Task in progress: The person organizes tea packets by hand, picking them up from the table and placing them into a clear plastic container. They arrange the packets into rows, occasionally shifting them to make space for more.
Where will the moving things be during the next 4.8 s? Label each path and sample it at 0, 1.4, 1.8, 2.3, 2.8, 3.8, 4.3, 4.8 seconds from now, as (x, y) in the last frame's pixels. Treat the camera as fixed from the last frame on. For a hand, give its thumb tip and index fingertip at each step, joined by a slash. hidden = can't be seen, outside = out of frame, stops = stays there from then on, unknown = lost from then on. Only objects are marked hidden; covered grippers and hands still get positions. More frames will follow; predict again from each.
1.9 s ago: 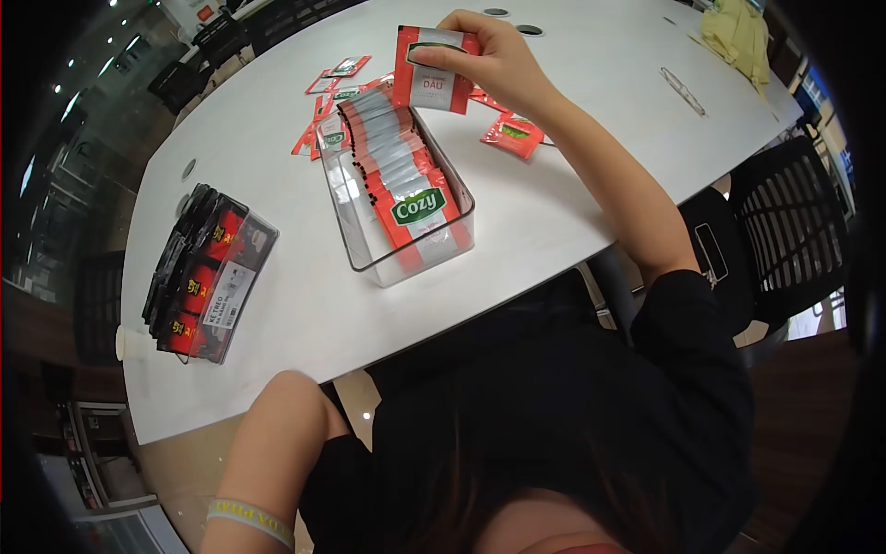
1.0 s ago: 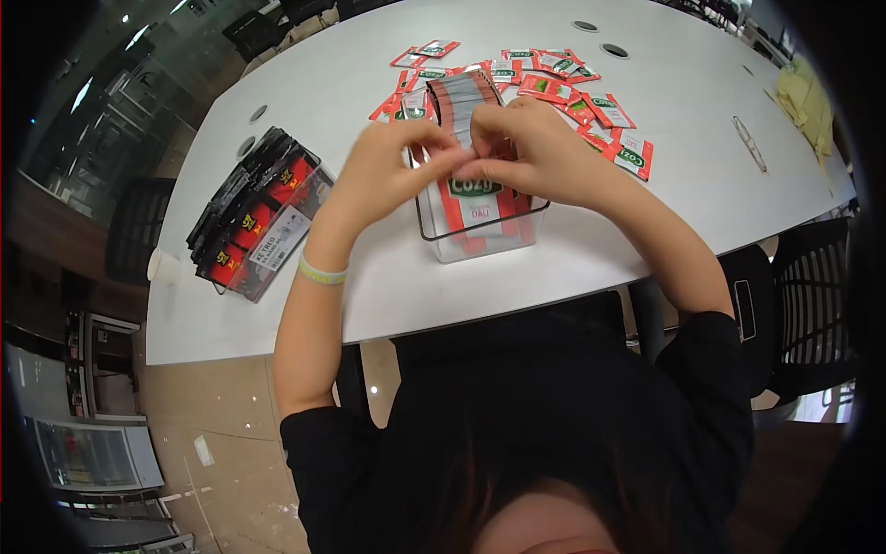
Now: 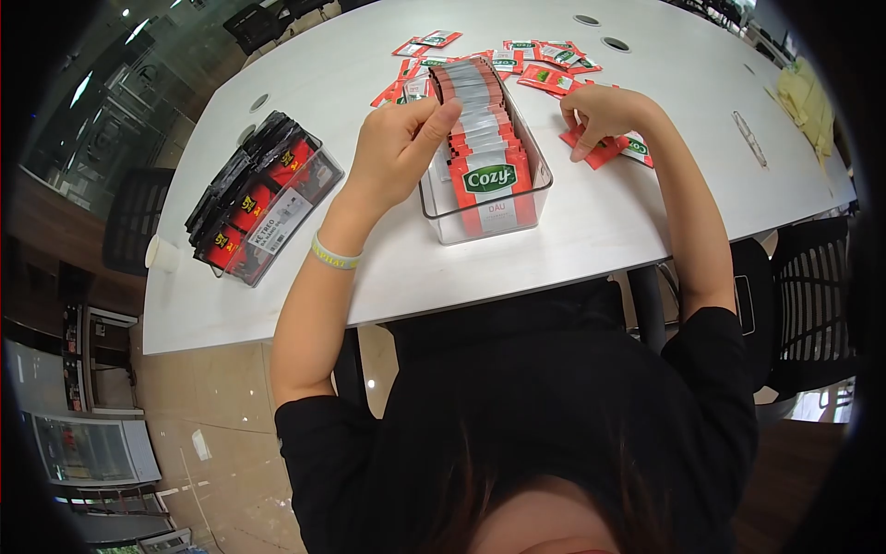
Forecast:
red Cozy tea packet: (591, 145) (495, 193) (494, 194) (494, 194) (494, 194) (494, 194) (494, 194) hidden
red Cozy tea packet: hidden (576, 96) (567, 96) (537, 88) (495, 104) (490, 161) (493, 177) (496, 194)
left hand: (459, 108)/(422, 147) (473, 190)/(452, 176) (464, 114)/(437, 130) (468, 111)/(444, 75) (477, 122)/(468, 108) (462, 146)/(452, 141) (469, 182)/(460, 176) (481, 180)/(465, 170)
right hand: (581, 162)/(580, 126) (538, 66)/(540, 57) (549, 101)/(553, 90) (545, 63)/(525, 55) (508, 109)/(484, 79) (517, 154)/(492, 134) (516, 164)/(517, 167) (572, 97)/(571, 80)

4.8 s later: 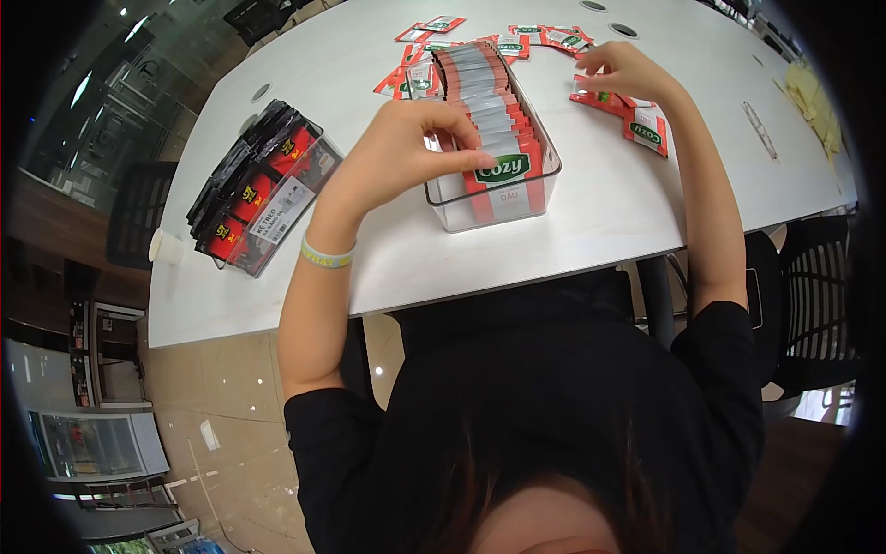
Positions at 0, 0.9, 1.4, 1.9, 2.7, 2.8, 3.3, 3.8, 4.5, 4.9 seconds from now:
clear plastic container of red tea packets: (490, 147) (490, 147) (490, 147) (490, 147) (506, 157) (505, 159) (515, 150) (513, 157) stops
red Cozy tea packet: (598, 94) (528, 53) (508, 167) (509, 176) (537, 205) (534, 202) (537, 205) hidden hidden hidden
red Cozy tea packet: (629, 88) (629, 88) (629, 88) (629, 88) (617, 73) (587, 36) (451, 151) (500, 177) (526, 180) (538, 180)
red Cozy tea packet: (645, 130) (645, 130) (645, 130) (645, 130) (645, 130) (645, 130) (645, 130) (652, 134) (656, 136) (631, 96)
left hand: (488, 166)/(472, 156) (492, 111)/(478, 83) (478, 156)/(461, 153) (481, 168)/(460, 163) (511, 216)/(483, 200) (513, 209)/(477, 191) (509, 212)/(472, 187) (509, 165)/(484, 169) (501, 204)/(490, 196) (509, 168)/(487, 165)
right hand: (581, 82)/(580, 65) (549, 40)/(540, 36) (518, 169)/(523, 141) (615, 64)/(622, 51) (612, 69)/(624, 60) (603, 41)/(613, 40) (552, 146)/(559, 130) (552, 179)/(549, 162) (646, 127)/(651, 96) (627, 101)/(633, 82)

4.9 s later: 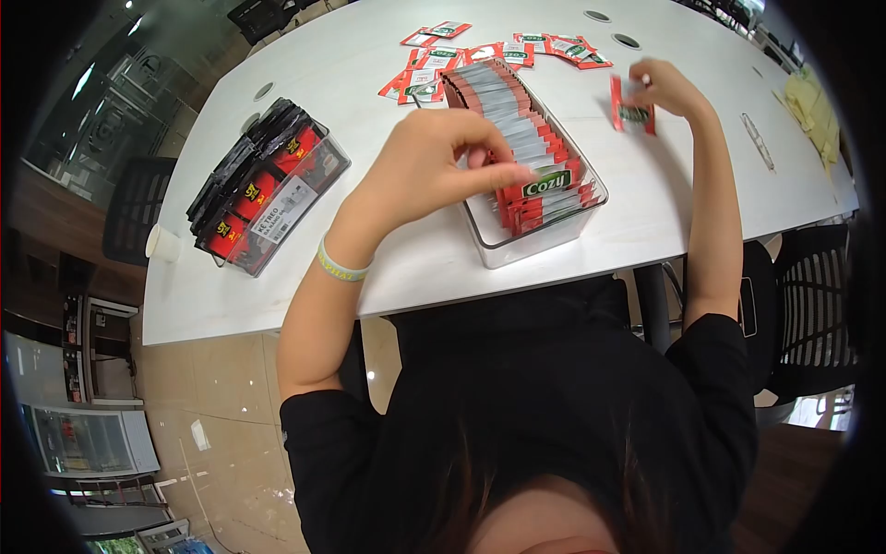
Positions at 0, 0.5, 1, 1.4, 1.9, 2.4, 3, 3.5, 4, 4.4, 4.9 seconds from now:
red Cozy tea packet: (633, 107) (504, 85) (536, 169) (553, 187) stops
red Cozy tea packet: hidden hidden hidden hidden hidden hidden hidden hidden (565, 64) (562, 64) (560, 82)
red Cozy tea packet: hidden hidden hidden hidden (590, 59) (580, 61) (555, 65) (555, 78) (560, 86) (561, 81) (563, 71)
bunch of red Cozy tea packets: (491, 54) (491, 54) (491, 54) (491, 54) (491, 54) (491, 54) (480, 40) (495, 51) (503, 51) stops
left hand: (516, 175)/(494, 171) (518, 138)/(501, 100) (510, 195)/(490, 173) (528, 206)/(495, 166) (530, 161)/(504, 162) (485, 122)/(467, 135) (446, 35)/(406, 29) (477, 57)/(472, 48) (389, 30)/(415, 38) (478, 111)/(463, 125) (486, 122)/(468, 137)
right hand: (629, 111)/(635, 93) (526, 122)/(516, 107) (566, 176)/(579, 156) (587, 194)/(588, 170) (584, 66)/(586, 51) (574, 63)/(586, 49) (531, 37)/(529, 24) (523, 64)/(518, 42) (558, 71)/(559, 47) (566, 78)/(569, 46) (589, 96)/(570, 59)

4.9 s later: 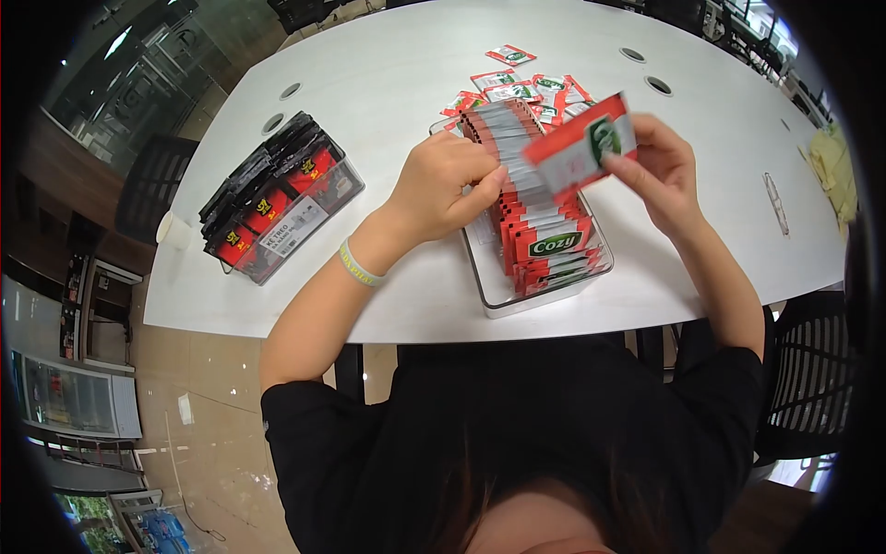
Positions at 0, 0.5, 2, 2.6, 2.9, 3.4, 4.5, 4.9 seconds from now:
clear plastic container of red tea packets: (526, 211) (526, 211) (513, 193) (501, 196) (502, 199) (500, 199) (499, 196) (495, 194)
red Cozy tea packet: (581, 145) (554, 246) (540, 239) hidden hidden hidden hidden hidden
left hand: (500, 176)/(481, 187) (513, 203)/(480, 215) (526, 284)/(495, 242) (555, 260)/(550, 192) (545, 249)/(538, 172) (537, 251)/(546, 171) (491, 217)/(559, 152) (500, 221)/(562, 162)
right hand: (609, 163)/(596, 120) (577, 245)/(580, 239) (566, 283)/(548, 145) (562, 274)/(548, 145) (563, 272)/(550, 148) (561, 271)/(552, 139) (549, 277)/(555, 144) (546, 272)/(543, 158)

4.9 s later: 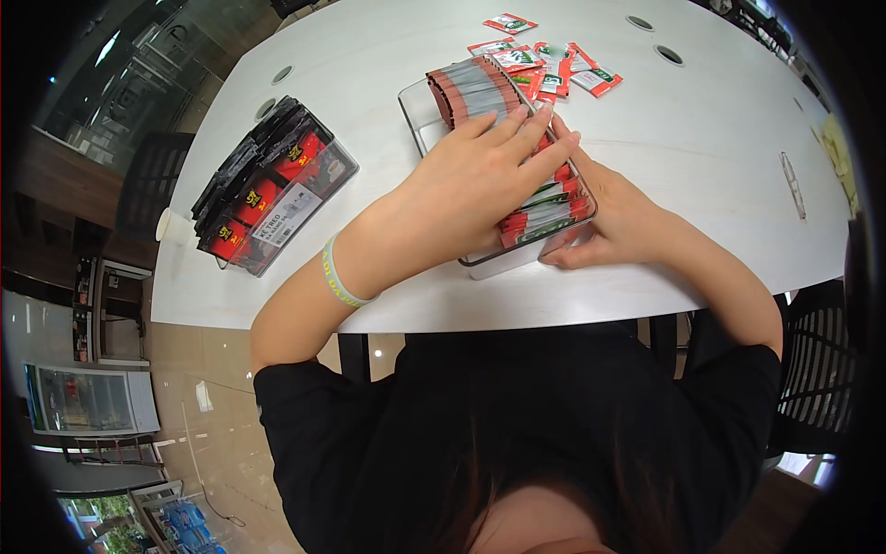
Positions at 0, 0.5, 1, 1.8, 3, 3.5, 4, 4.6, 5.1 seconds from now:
clear plastic container of red tea packets: (498, 169) (492, 166) (494, 166) (493, 161) (478, 173) (479, 167) (464, 152) (473, 158) (478, 177)
left hand: (502, 200)/(568, 135) (482, 203)/(550, 126) (554, 269)/(544, 172) (568, 240)/(594, 164) (452, 96)/(496, 123) (412, 87)/(483, 113) (425, 36)/(482, 80) (437, 56)/(508, 85) (441, 87)/(511, 110)
right hand: (553, 255)/(548, 130) (550, 250)/(552, 123) (550, 250)/(553, 123) (555, 257)/(552, 133) (526, 273)/(542, 165) (527, 276)/(534, 169) (507, 257)/(544, 90) (528, 267)/(548, 104) (528, 302)/(537, 113)

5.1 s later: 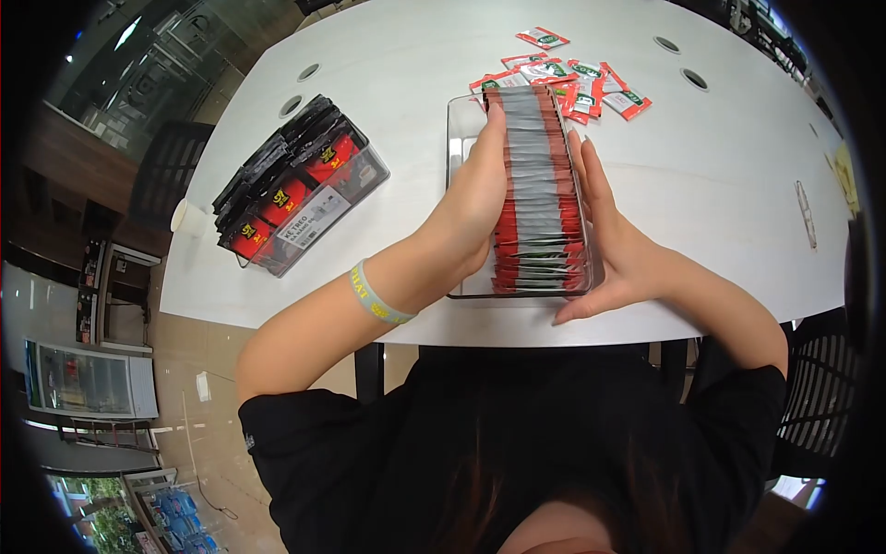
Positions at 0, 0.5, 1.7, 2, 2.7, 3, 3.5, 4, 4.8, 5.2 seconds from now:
clear plastic container of red tea packets: (522, 198) (517, 206) (513, 200) (541, 207) (575, 219) (588, 223) (597, 230) stops
red Cozy tea packet: (626, 102) (626, 102) (626, 102) (626, 102) (639, 110) (669, 79) (538, 253) (531, 265) (539, 263) (539, 265)
red Cozy tea packet: (498, 83) (498, 83) (498, 83) (498, 83) (498, 83) (498, 83) (498, 83) (498, 93) (499, 95) (471, 68)
left hand: (491, 104)/(554, 133) (495, 148)/(539, 179) (439, 122)/(453, 103) (439, 114)/(473, 120) (487, 127)/(522, 138) (503, 132)/(537, 148) (498, 132)/(546, 152) (489, 110)/(468, 100) (491, 107)/(463, 84) (471, 88)/(460, 79)
right hand: (558, 322)/(582, 139) (552, 323)/(582, 149) (632, 145)/(612, 113) (615, 153)/(602, 121) (635, 116)/(654, 108) (673, 82)/(674, 78) (582, 257)/(583, 239) (559, 260)/(563, 216) (561, 252)/(562, 186) (572, 240)/(582, 172)

